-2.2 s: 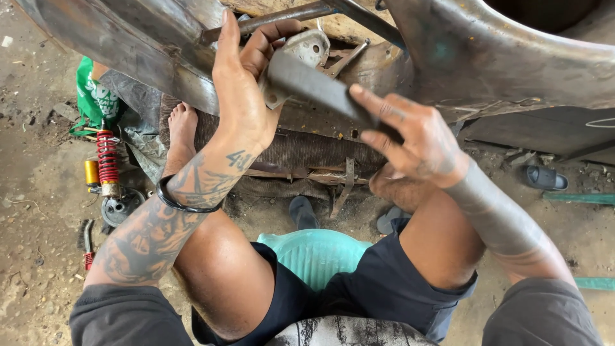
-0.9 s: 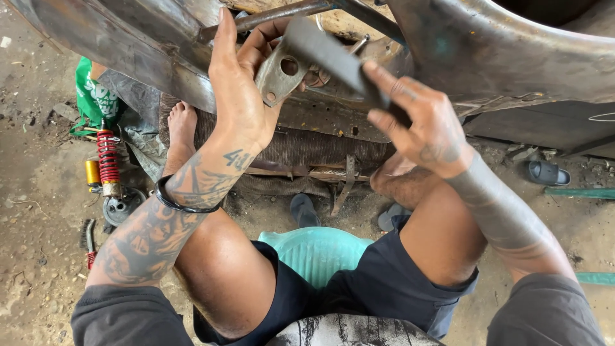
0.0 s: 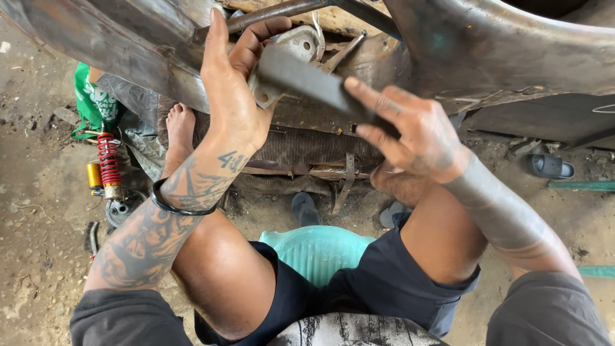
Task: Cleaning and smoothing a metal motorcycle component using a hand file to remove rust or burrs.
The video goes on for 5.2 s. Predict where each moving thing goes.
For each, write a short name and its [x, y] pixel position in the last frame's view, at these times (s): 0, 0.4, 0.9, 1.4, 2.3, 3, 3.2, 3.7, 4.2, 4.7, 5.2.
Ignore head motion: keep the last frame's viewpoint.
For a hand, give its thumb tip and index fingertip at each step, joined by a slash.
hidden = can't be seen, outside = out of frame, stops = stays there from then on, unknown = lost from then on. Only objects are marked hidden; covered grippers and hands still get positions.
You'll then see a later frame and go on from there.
wire brush with dark flat handle: [329, 92] [339, 75] [329, 93] [330, 88] [328, 97] [325, 101] [341, 73] [327, 96] [338, 77] [324, 98] [336, 77]
right hand: [361, 129]/[361, 80] [365, 119]/[363, 68] [360, 129]/[357, 79] [361, 127]/[358, 78] [361, 132]/[359, 82] [358, 134]/[356, 86] [365, 118]/[364, 66] [359, 132]/[356, 83] [364, 121]/[362, 70] [357, 134]/[352, 84] [362, 122]/[360, 70]

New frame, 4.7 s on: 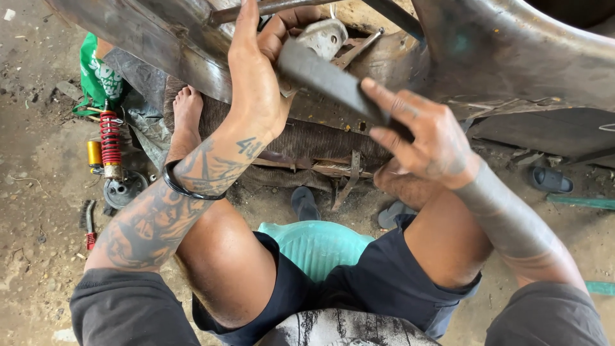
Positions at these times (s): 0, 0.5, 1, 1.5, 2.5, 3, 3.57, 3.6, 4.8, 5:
wire brush with dark flat handle: [346, 91] [360, 71] [356, 81] [354, 86] [348, 95] [368, 68] [362, 78] [366, 69] [353, 89] [355, 87]
left hand: [248, 2]/[316, 16] [247, 2]/[315, 19] outside/[319, 18] outside/[317, 15] [247, 1]/[292, 10] [253, 0]/[317, 22] outside/[313, 10] outside/[314, 14] outside/[318, 21] [249, 1]/[316, 21]
right hand: [375, 131]/[377, 79] [382, 119]/[386, 66] [381, 124]/[383, 73] [380, 124]/[383, 71] [378, 132]/[378, 80] [385, 117]/[388, 64] [385, 121]/[388, 66] [385, 119]/[390, 64] [380, 129]/[378, 77] [380, 126]/[384, 73]

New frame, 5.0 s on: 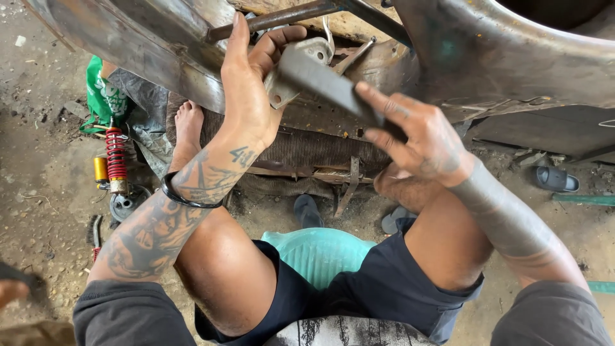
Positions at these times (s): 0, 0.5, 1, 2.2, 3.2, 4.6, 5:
wire brush with dark flat handle: [343, 95] [346, 88] [338, 102] [354, 76] [349, 84] [352, 76] [353, 83]
left hand: [235, 21]/[301, 35] [235, 21]/[301, 36] [235, 22]/[300, 37] [239, 24]/[297, 37] [239, 21]/[299, 35] [242, 27]/[290, 45] [244, 24]/[299, 39]

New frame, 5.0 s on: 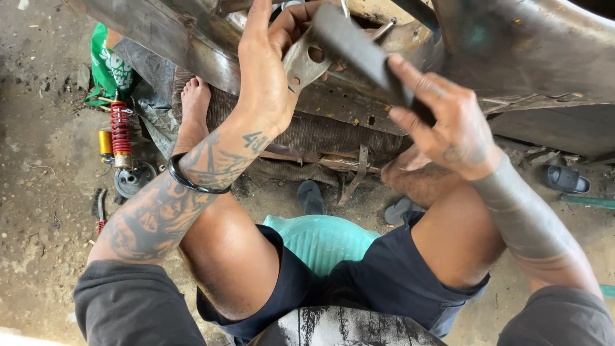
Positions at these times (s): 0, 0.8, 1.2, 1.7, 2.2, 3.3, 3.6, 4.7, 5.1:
flat metal flange plate with three holes: [315, 54] [177, 112] outside outside outside [177, 303] [227, 304] [297, 210] [289, 208]
wire brush with dark flat handle: [375, 67] [270, 105] outside outside outside [467, 187] [513, 187] [351, 215] [344, 223]
left hand: outside/[322, 14] [43, 68]/[169, 43] unknown
right hand: [393, 115]/[397, 61] [318, 143]/[293, 85] outside outside outside [473, 204]/[466, 180] [514, 200]/[500, 187] [357, 222]/[340, 212] [347, 222]/[336, 217]

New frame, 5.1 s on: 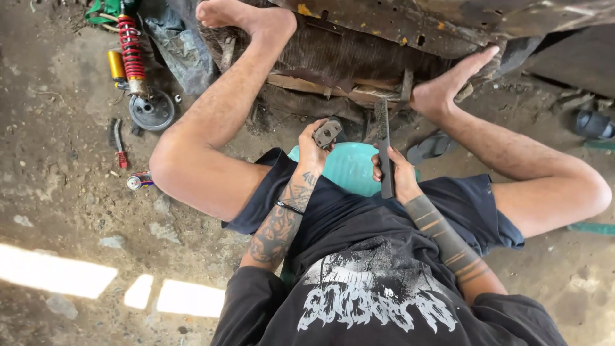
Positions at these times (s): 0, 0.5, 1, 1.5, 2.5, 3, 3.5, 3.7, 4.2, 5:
flat metal flange plate with three holes: [327, 134] [325, 133] [336, 136] [376, 146] [374, 157] [373, 167] [377, 162] [383, 159] [386, 159] [394, 163]
wire brush with dark flat handle: [384, 149] [389, 150] [390, 148] [384, 134] [377, 146] [374, 154] [379, 152] [385, 147] [388, 145] [398, 148]
left hand: [318, 121]/[327, 120] [316, 118]/[325, 120] [335, 126]/[338, 120] [378, 163]/[382, 141] [304, 118]/[299, 108] [295, 131]/[292, 128] outside [257, 6]/[259, 24] outside outside
right hand: [388, 148]/[375, 144] [389, 147]/[384, 150] [392, 145]/[383, 142] [390, 139]/[374, 135] [369, 152]/[367, 152] [366, 161]/[365, 159] [369, 160]/[369, 156] [374, 158]/[374, 155] [378, 153]/[379, 150] [387, 153]/[389, 148]

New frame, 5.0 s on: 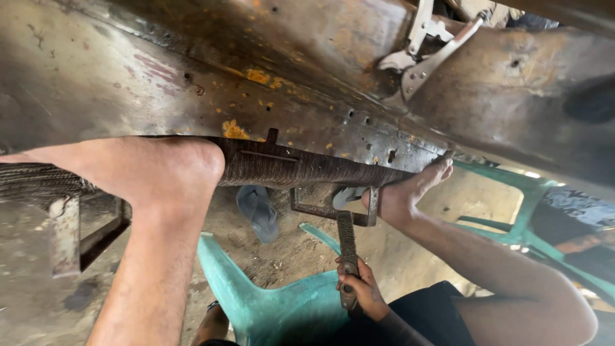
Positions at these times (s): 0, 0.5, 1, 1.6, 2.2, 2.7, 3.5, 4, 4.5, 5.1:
flat metal flange plate with three holes: [349, 287] [372, 290] [413, 324] [373, 336] outside outside outside [281, 344] [287, 332] [279, 345]
wire brush with dark flat handle: [349, 263] [374, 252] [416, 298] [374, 310] [368, 308] [376, 317] outside outside outside outside
small silver wrench: hidden hidden [268, 156] [291, 135] [293, 150] stops
left hand: [6, 146]/[63, 64] [215, 177]/[33, 207] [296, 192]/[277, 184] [286, 182]/[242, 157] outside outside/[330, 339] outside/[324, 328] outside/[293, 320] [266, 337]/[291, 314] outside/[288, 319]
right hand: [340, 274]/[338, 259] [368, 274]/[363, 262] [411, 313]/[401, 293] [376, 326]/[364, 298] [366, 319]/[357, 295] [364, 333]/[363, 316] outside outside outside outside

